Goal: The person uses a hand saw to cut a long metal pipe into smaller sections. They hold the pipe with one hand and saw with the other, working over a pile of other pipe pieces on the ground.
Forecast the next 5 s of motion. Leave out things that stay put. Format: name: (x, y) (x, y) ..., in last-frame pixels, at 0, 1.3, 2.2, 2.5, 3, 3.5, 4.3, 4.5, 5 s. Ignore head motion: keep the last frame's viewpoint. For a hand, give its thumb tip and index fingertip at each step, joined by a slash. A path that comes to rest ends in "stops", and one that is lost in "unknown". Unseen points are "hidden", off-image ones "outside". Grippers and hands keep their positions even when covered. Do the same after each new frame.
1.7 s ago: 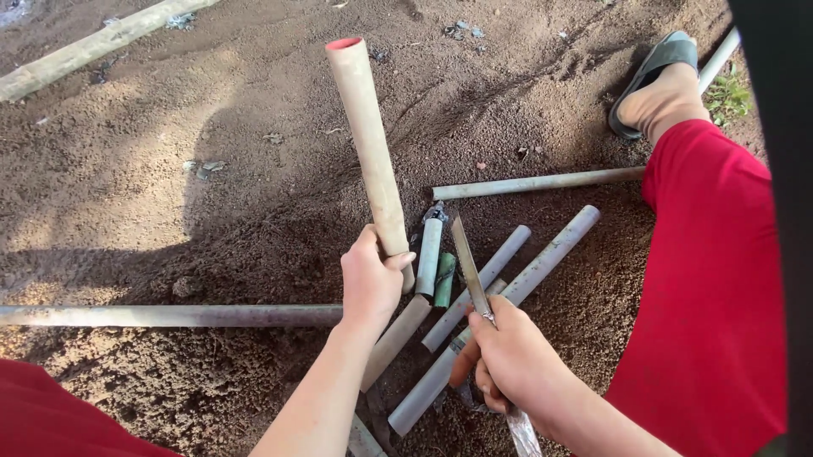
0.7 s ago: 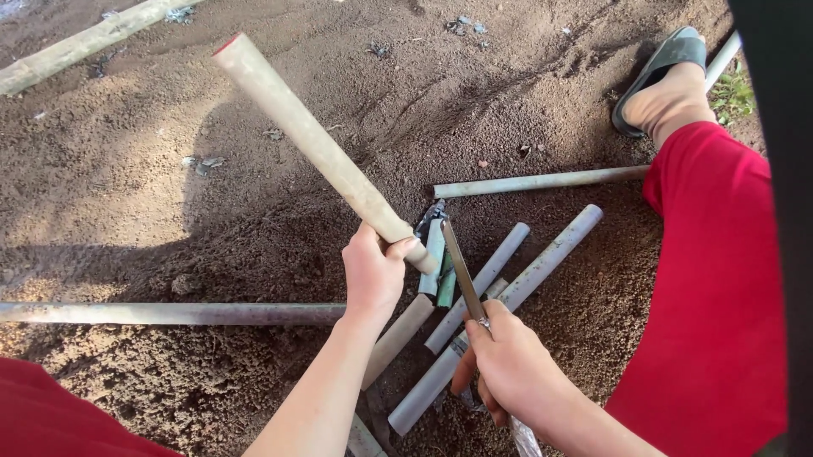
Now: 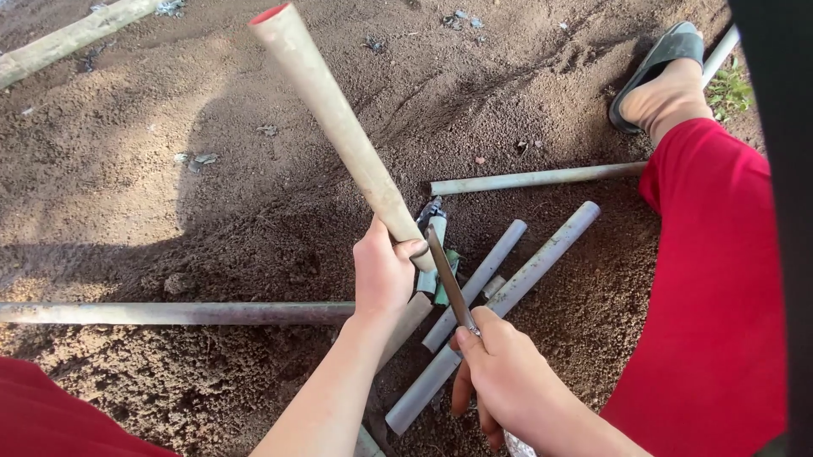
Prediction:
beige pipe with red interior: (349, 142) (350, 140) (359, 144) (360, 143) (351, 144) (366, 146) (359, 145) (362, 145) (396, 143)
small hand saw with wrapped handle: (467, 322) (474, 321) (481, 322) (487, 323) (480, 323) (468, 299) (462, 296) (459, 291) (456, 283)
left hand: (411, 249)/(409, 224) (411, 247)/(408, 223) (413, 242)/(407, 216) (411, 243)/(406, 217) (413, 244)/(408, 221) (414, 249)/(415, 223) (408, 252)/(413, 226) (408, 251)/(412, 224) (410, 242)/(422, 208)
right hand: (469, 332)/(459, 355) (488, 334)/(457, 325) (495, 345)/(484, 300) (504, 345)/(484, 307) (498, 346)/(477, 309) (475, 315)/(462, 279) (468, 315)/(454, 281) (465, 306)/(456, 273) (458, 295)/(442, 272)

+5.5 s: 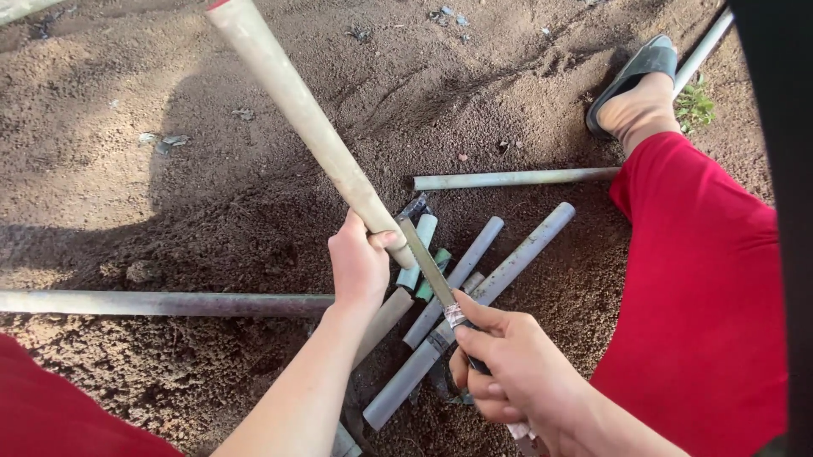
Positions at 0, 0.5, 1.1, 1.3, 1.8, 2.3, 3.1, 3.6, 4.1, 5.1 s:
beige pipe with red interior: (323, 140) (369, 142) (384, 149) (388, 155) (376, 154) (366, 146) (343, 129) (364, 136) (297, 131) (315, 132)
small hand saw with wrapped handle: (453, 314) (444, 287) (439, 276) (435, 275) (429, 274) (450, 274) (472, 277) (463, 260) (428, 285) (418, 286)
left hand: (383, 239)/(384, 225) (398, 245)/(402, 213) (422, 231)/(407, 229) (399, 248)/(399, 214) (403, 251)/(391, 212) (403, 249)/(412, 232) (411, 231)/(408, 213) (445, 229)/(426, 228) (379, 229)/(371, 213) (371, 242)/(371, 220)
right hand: (463, 334)/(449, 302) (449, 302)/(437, 273) (440, 284)/(444, 263) (440, 294)/(430, 271) (456, 320)/(437, 251) (457, 284)/(444, 263) (479, 294)/(468, 260) (466, 269)/(474, 251) (431, 301)/(422, 261) (417, 302)/(416, 267)

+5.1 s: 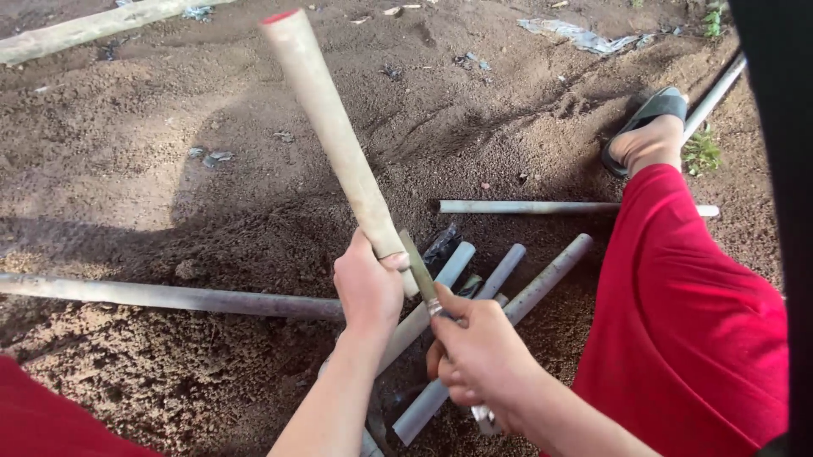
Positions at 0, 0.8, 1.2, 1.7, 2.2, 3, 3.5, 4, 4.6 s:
beige pipe with red interior: (346, 157) (325, 170) (366, 163) (392, 173) (333, 210) (355, 142) (400, 224) (435, 256) (477, 268)
small hand saw with wrapped handle: (434, 306) (429, 311) (449, 297) (464, 299) (474, 261) (495, 311) (497, 303) (524, 275) (464, 327)
left hand: (390, 262)/(391, 241) (383, 259)/(376, 248) (408, 262)/(411, 250) (424, 269)/(426, 260) (390, 229)/(390, 229) (355, 166)/(384, 145) (396, 202)/(421, 244) (437, 309)/(432, 315) (413, 301)/(411, 296)
right hand: (434, 320)/(432, 287) (435, 331)/(425, 297) (447, 306)/(434, 286) (469, 308)/(450, 301) (497, 274)/(468, 253) (493, 322)/(482, 354) (497, 329)/(483, 321) (516, 306)/(507, 288) (479, 356)/(483, 367)

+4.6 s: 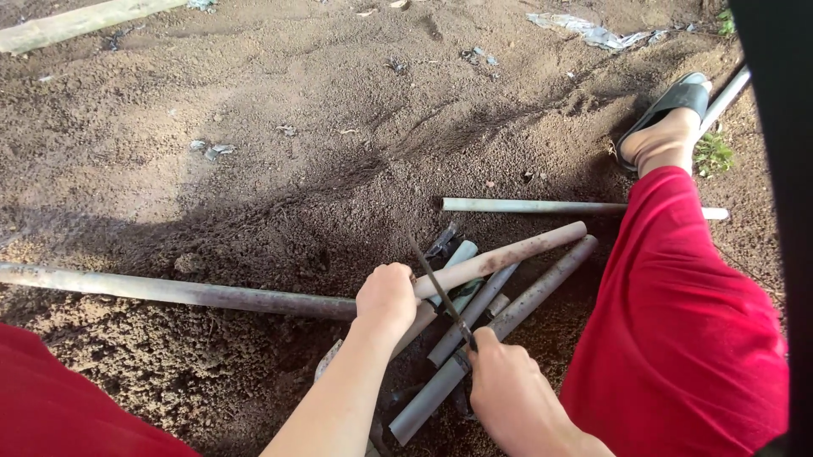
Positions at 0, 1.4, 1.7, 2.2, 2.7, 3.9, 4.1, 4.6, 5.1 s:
beige pipe with red interior: (476, 268) (474, 266) (485, 273) (486, 273) (492, 265) (479, 271) stops
small hand saw with wrapped handle: (462, 328) (466, 330) (459, 340) (441, 321) (451, 314) (468, 346) (466, 345) (458, 346) (447, 332)
left hand: (411, 301)/(410, 295) (410, 306)/(402, 305) (420, 312)/(405, 309) (422, 310)/(411, 307) (413, 302)/(406, 295) (432, 313)/(406, 311) (428, 310)/(404, 312) (412, 298)/(402, 302) (409, 297)/(404, 306)
right hand: (477, 357)/(481, 368) (503, 379)/(495, 362) (487, 388)/(488, 380) (467, 369)/(461, 357) (451, 327)/(439, 349) (522, 422)/(491, 341) (519, 417)/(490, 343) (503, 411)/(478, 343) (486, 401)/(463, 334)

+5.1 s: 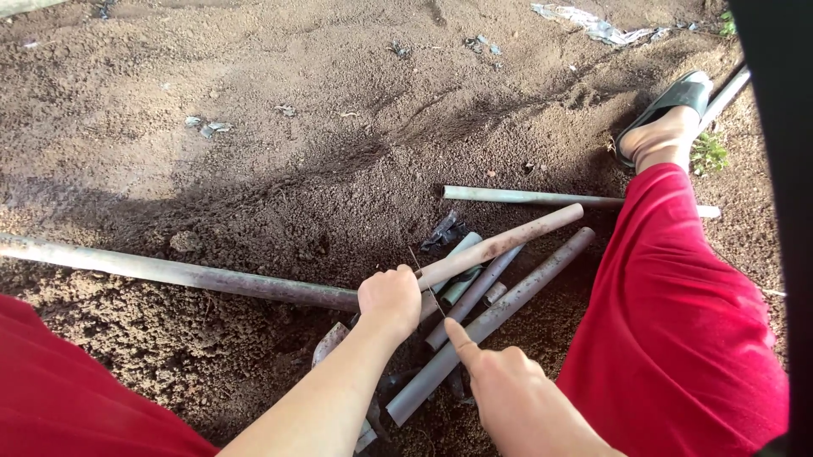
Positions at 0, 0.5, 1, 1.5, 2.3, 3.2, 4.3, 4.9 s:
beige pipe with red interior: (474, 256) (472, 254) (481, 258) (482, 256) (490, 262) (484, 264) (483, 265) (475, 257)
small hand saw with wrapped handle: (445, 317) (444, 307) (440, 284) (449, 294) (453, 300) (458, 318) (448, 312) (455, 316)
left hand: (407, 283)/(401, 292) (421, 292)/(402, 292) (423, 297)/(411, 304) (412, 288)/(407, 294) (419, 296)/(410, 303) (422, 300)/(405, 307) (416, 299)/(402, 302) (406, 293)/(396, 298)
right hand: (482, 385)/(460, 320) (483, 367)/(460, 313) (468, 332)/(454, 282) (457, 307)/(442, 278) (461, 315)/(450, 285) (502, 378)/(473, 314) (484, 361)/(461, 314) (508, 379)/(471, 310)

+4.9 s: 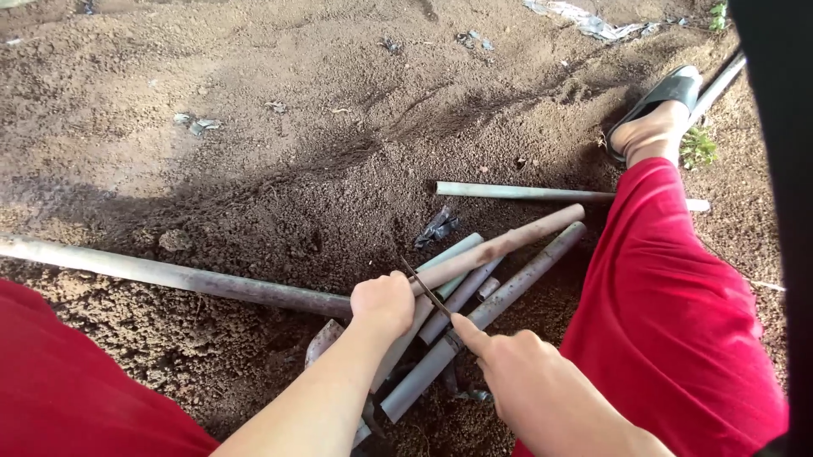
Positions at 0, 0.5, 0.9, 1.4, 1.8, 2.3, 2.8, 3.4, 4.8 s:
small hand saw with wrapped handle: (451, 317) (446, 310) (439, 302) (449, 314) (428, 297) (424, 294) (444, 304) (429, 294) (441, 300)
left hand: (403, 294)/(393, 299) (405, 297)/(396, 298) (409, 296)/(398, 298) (407, 295)/(395, 299) (397, 310)/(391, 303) (399, 301)/(395, 301) stops
right hand: (504, 381)/(468, 311) (472, 351)/(455, 314) (466, 345)/(450, 302) (494, 370)/(463, 312) (458, 341)/(438, 302) (460, 342)/(432, 294) (454, 322)/(431, 296) (461, 333)/(441, 295) (485, 357)/(452, 303)

